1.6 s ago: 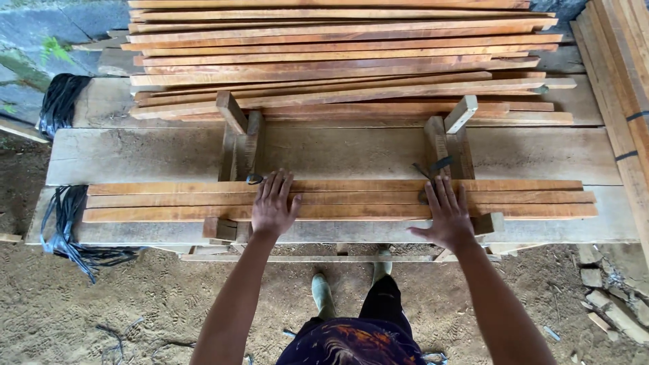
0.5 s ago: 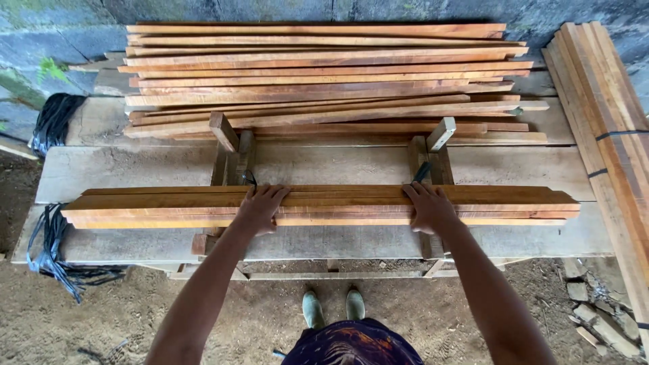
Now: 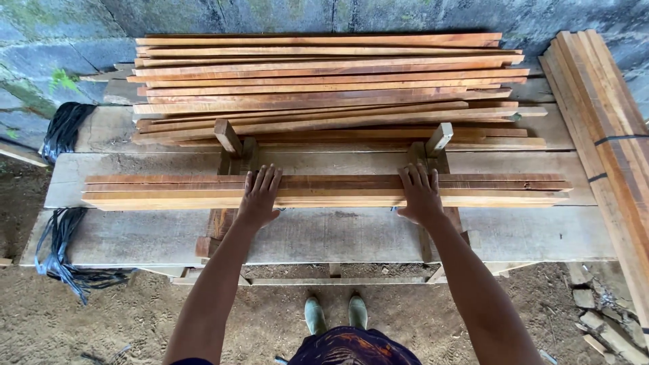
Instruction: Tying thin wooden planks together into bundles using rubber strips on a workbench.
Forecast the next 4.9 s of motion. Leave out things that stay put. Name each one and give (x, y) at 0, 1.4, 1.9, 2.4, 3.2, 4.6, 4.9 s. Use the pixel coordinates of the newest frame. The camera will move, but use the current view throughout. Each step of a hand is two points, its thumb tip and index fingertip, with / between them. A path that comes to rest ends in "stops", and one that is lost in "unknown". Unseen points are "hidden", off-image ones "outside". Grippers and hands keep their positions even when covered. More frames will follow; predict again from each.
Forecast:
left hand: (276, 213)/(280, 169) (266, 203)/(258, 176) (411, 209)/(398, 173) (414, 209)/(404, 177) (433, 211)/(440, 174) (423, 208)/(429, 172) (339, 207)/(333, 171)
right hand: (400, 211)/(401, 169) (412, 208)/(413, 175) (417, 205)/(412, 176) (506, 204)/(516, 175) (501, 204)/(513, 178) (493, 206)/(501, 178) (456, 203)/(466, 174)

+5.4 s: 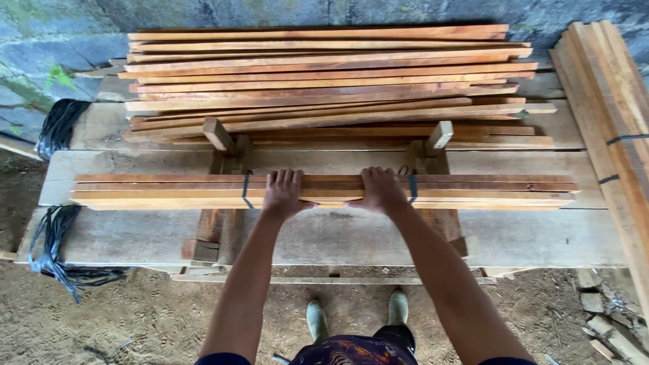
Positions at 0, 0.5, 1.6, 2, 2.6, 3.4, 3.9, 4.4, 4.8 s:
tied bundle of thin wooden planks: (327, 191) (324, 192) (328, 198) (300, 197) (290, 200) (289, 194) (296, 192) (274, 194) (279, 195)
left hand: (313, 209)/(301, 175) (312, 210)/(300, 177) (247, 211)/(241, 176) (174, 212)/(164, 179) (171, 214)/(164, 179) (69, 182)/(95, 180) (96, 193)/(106, 189) (89, 182)/(83, 170) (151, 209)/(132, 176)
right hand: (348, 206)/(365, 178) (350, 208)/(365, 179) (286, 212)/(304, 185) (226, 212)/(243, 183) (228, 213)/(242, 184) (158, 211)/(174, 178) stops

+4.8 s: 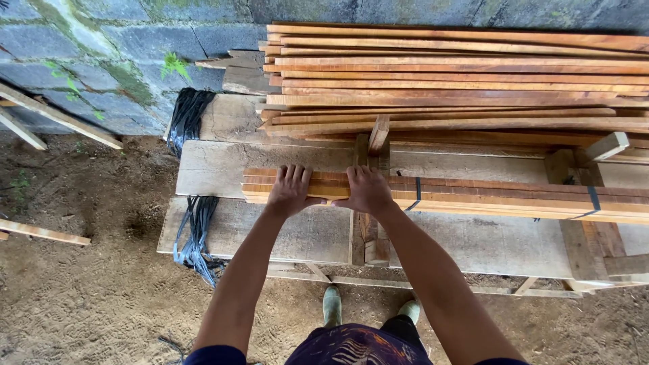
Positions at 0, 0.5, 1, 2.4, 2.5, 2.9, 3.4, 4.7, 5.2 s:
tied bundle of thin wooden planks: (494, 198) (499, 196) (507, 198) (495, 194) (495, 196) (501, 219) (494, 192) (494, 194) (485, 189)
left hand: (322, 204)/(308, 169) (327, 205)/(312, 173) (417, 212)/(406, 173) (450, 208)/(441, 177) (452, 210)/(443, 179) (459, 233)/(446, 199) (466, 196)/(448, 165) (437, 214)/(462, 180) (426, 206)/(451, 174)
right hand: (336, 203)/(352, 173) (353, 205)/(347, 166) (446, 210)/(450, 173) (552, 214)/(562, 184) (552, 217)/(562, 187) (561, 241)/(568, 210) (553, 196)/(560, 173) (556, 218)/(566, 185) (555, 213)/(557, 179)

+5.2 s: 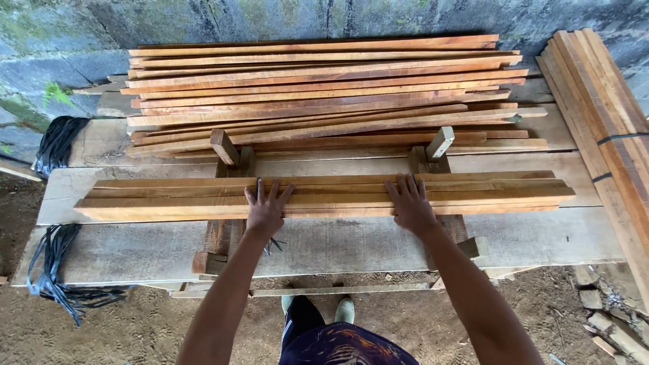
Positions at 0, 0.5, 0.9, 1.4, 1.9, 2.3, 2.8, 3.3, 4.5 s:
tied bundle of thin wooden planks: (327, 196) (329, 185) (327, 170) (327, 170) (329, 168) (329, 167) (324, 176) (320, 181) (327, 187)
left hand: (277, 217)/(293, 184) (277, 208)/(289, 169) (276, 175)/(279, 163) (329, 199)/(333, 161) (297, 181)/(285, 154) (301, 180)/(286, 155) (295, 194)/(292, 162) (291, 198)/(290, 167) (291, 189)/(289, 168)
right hand: (396, 213)/(387, 180) (404, 205)/(396, 169) (404, 184)/(401, 155) (342, 194)/(337, 162) (373, 189)/(386, 148) (367, 179)/(386, 153) (374, 193)/(378, 162) (373, 197)/(381, 172) (370, 186)/(381, 163)

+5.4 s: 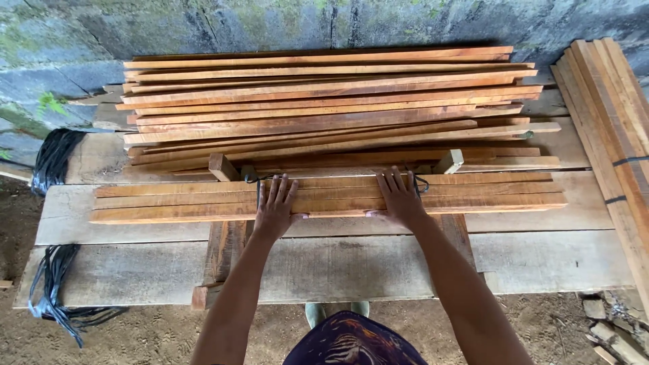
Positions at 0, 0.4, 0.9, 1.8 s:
left hand: (304, 217)/(297, 181) (297, 219)/(295, 182) (294, 219)/(295, 183) (280, 200)/(280, 214)
right hand: (370, 215)/(378, 174) (374, 217)/(378, 176) (376, 218)/(378, 175) (330, 161)/(352, 172)

